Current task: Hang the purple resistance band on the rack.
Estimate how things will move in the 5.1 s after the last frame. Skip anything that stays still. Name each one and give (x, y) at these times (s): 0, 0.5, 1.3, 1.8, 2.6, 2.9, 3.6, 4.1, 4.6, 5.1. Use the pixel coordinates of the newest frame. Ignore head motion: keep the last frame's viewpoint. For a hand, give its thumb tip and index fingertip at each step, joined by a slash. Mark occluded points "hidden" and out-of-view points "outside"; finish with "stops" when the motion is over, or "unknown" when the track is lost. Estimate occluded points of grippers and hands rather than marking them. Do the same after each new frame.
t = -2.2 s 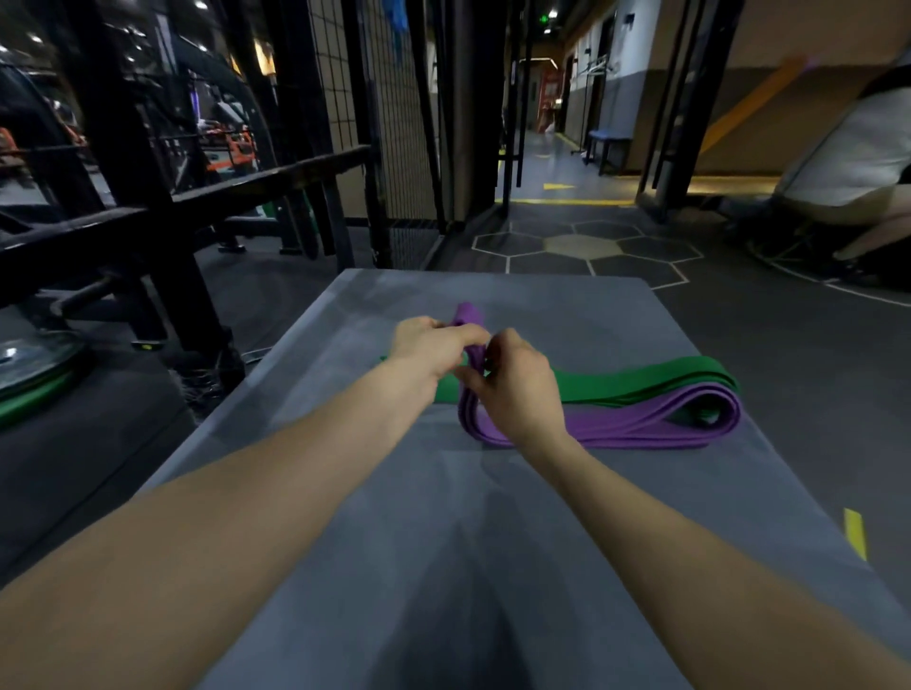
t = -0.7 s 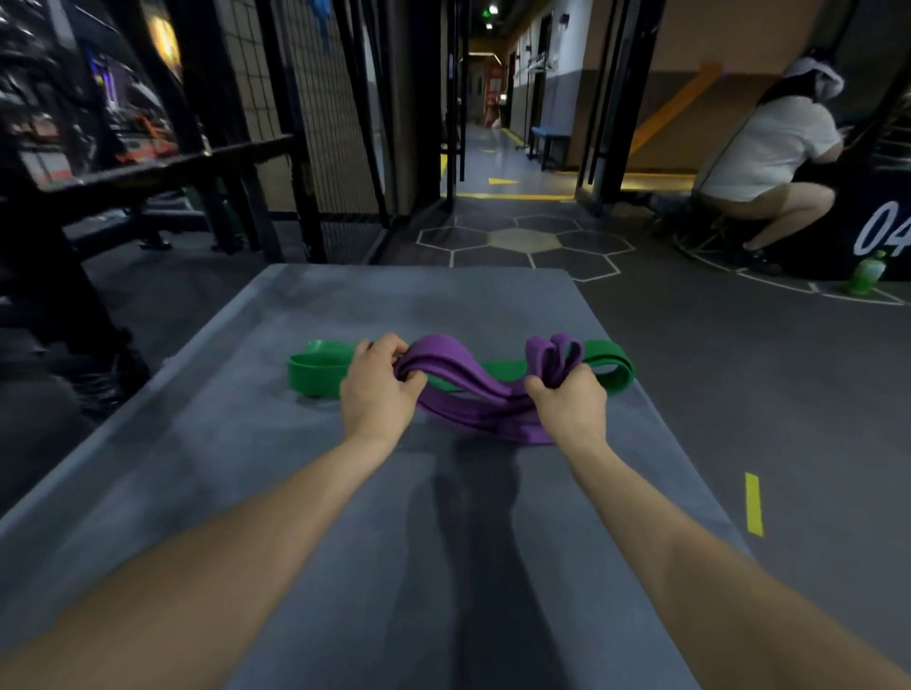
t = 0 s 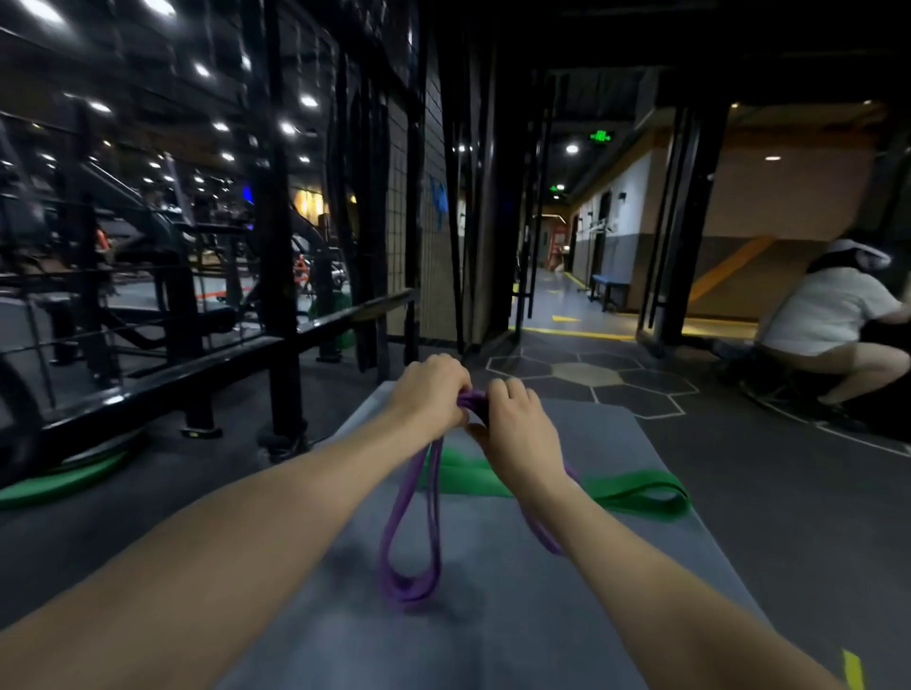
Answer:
purple resistance band: (434, 477) (376, 439) (171, 328) (118, 308) (119, 321) (109, 327) (114, 336) (126, 340) (122, 334) (112, 326)
left hand: (465, 408)/(470, 390) (332, 356)/(330, 303) (81, 216)/(75, 186) outside outside/(23, 189) outside/(32, 190) (35, 202)/(48, 210) (42, 213)/(74, 198) (51, 317)/(35, 231) (22, 356)/(39, 259)
right hand: (473, 422)/(492, 396) (359, 317)/(358, 309) (159, 201)/(155, 180) (92, 169)/(81, 162) (89, 210)/(108, 208) (63, 208)/(86, 221) (80, 204)/(84, 226) (86, 250)/(128, 237) (123, 293)/(120, 274) (112, 316)/(116, 290)

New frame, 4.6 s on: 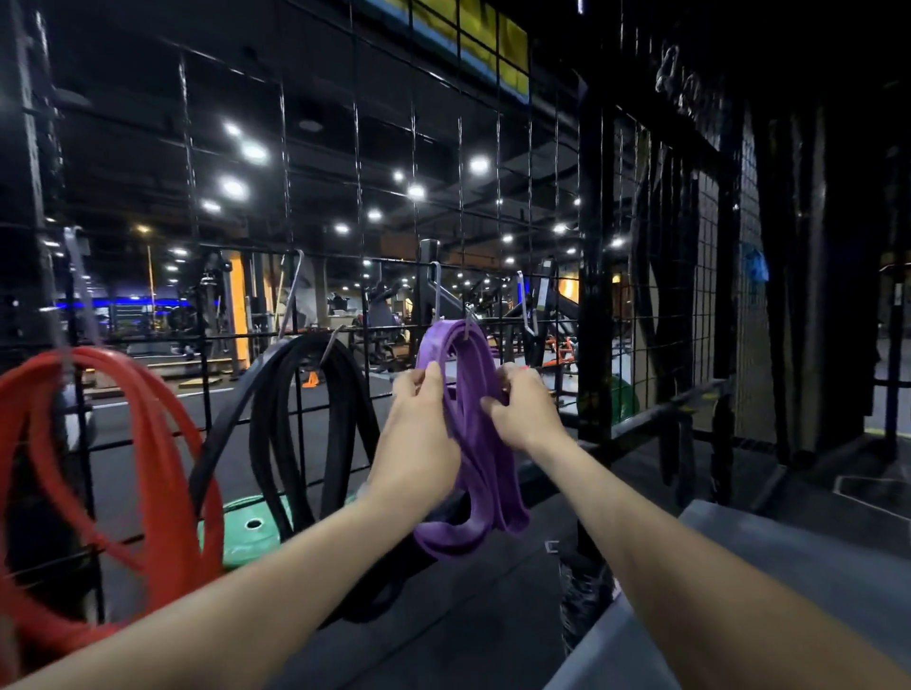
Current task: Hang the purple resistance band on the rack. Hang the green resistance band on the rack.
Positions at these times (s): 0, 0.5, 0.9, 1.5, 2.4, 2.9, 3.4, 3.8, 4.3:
purple resistance band: (470, 434) (463, 424) (474, 419) (469, 419) (451, 431) stops
left hand: (442, 430)/(438, 353) (421, 466)/(439, 377) (450, 466)/(446, 380) (450, 473)/(440, 388) outside/(837, 666) outside/(819, 670) (848, 637)/(805, 613) (831, 654)/(769, 659) (850, 651)/(831, 650)
right hand: (481, 401)/(480, 383) (474, 424)/(475, 397) (526, 440)/(513, 382) (488, 451)/(517, 391) outside outside outside outside outside

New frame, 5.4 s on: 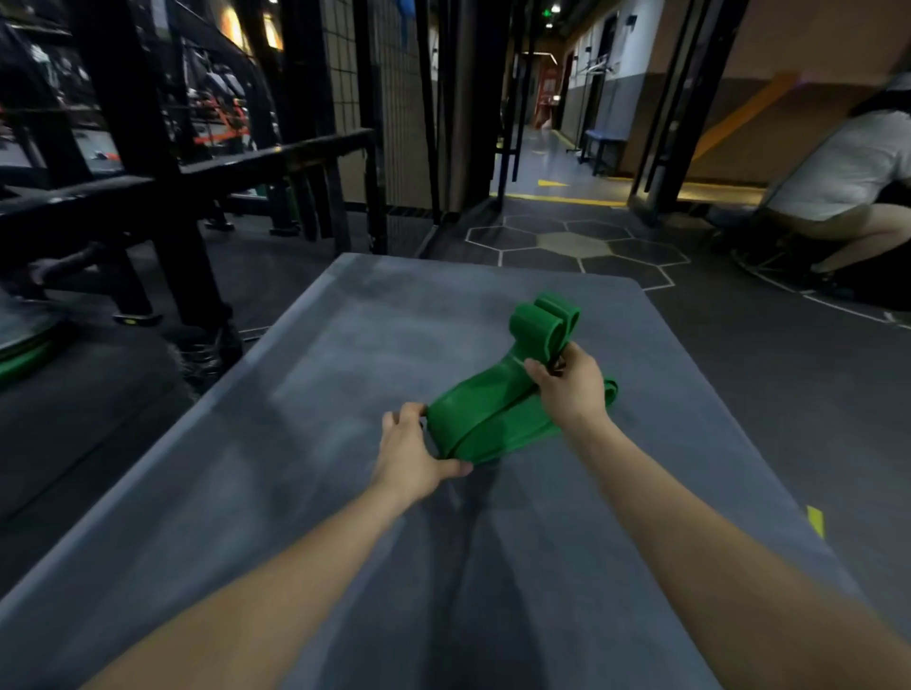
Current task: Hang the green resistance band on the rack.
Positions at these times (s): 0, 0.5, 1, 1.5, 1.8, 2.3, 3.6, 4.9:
green resistance band: (505, 398) (537, 400) (529, 372) (366, 405) (151, 313) outside outside outside
left hand: (473, 465)/(429, 411) (491, 456)/(465, 414) (471, 393)/(449, 377) (393, 301)/(368, 283) (263, 241)/(184, 151) (137, 132)/(78, 111) outside outside
right hand: (529, 361)/(536, 353) (570, 381)/(602, 376) (578, 337)/(619, 320) (400, 288)/(397, 249) (318, 180)/(316, 170) (187, 81)/(184, 60) outside outside

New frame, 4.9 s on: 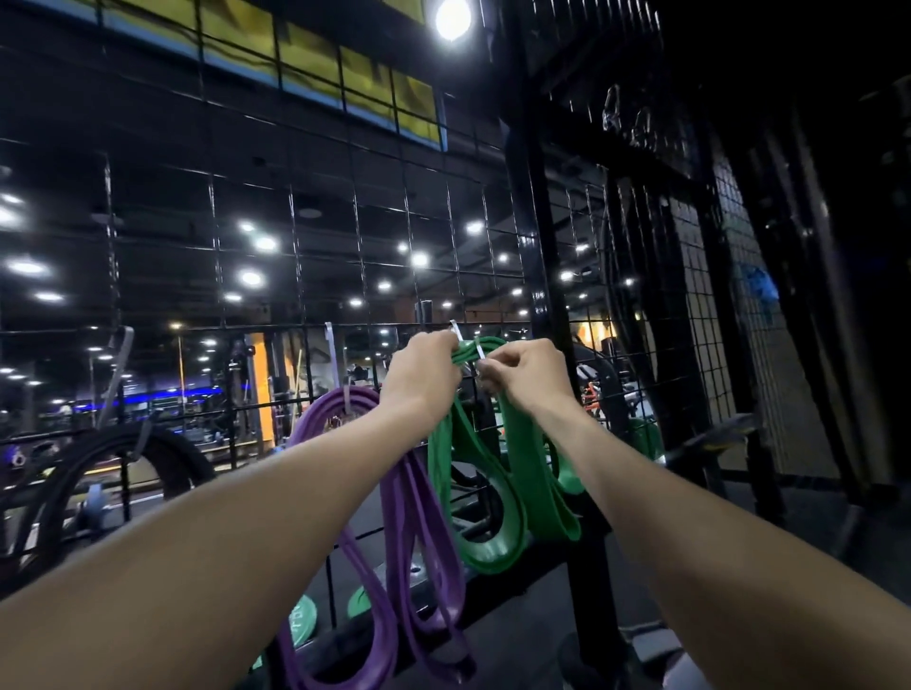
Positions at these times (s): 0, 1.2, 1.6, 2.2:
green resistance band: (498, 455) (505, 474) (506, 486) (526, 488)
left hand: (447, 361)/(457, 355) (483, 390)/(472, 373) (479, 440)/(466, 375) (461, 436)/(451, 373)
right hand: (480, 362)/(478, 368) (506, 385)/(502, 364) (500, 437)/(495, 380) (507, 447)/(508, 424)

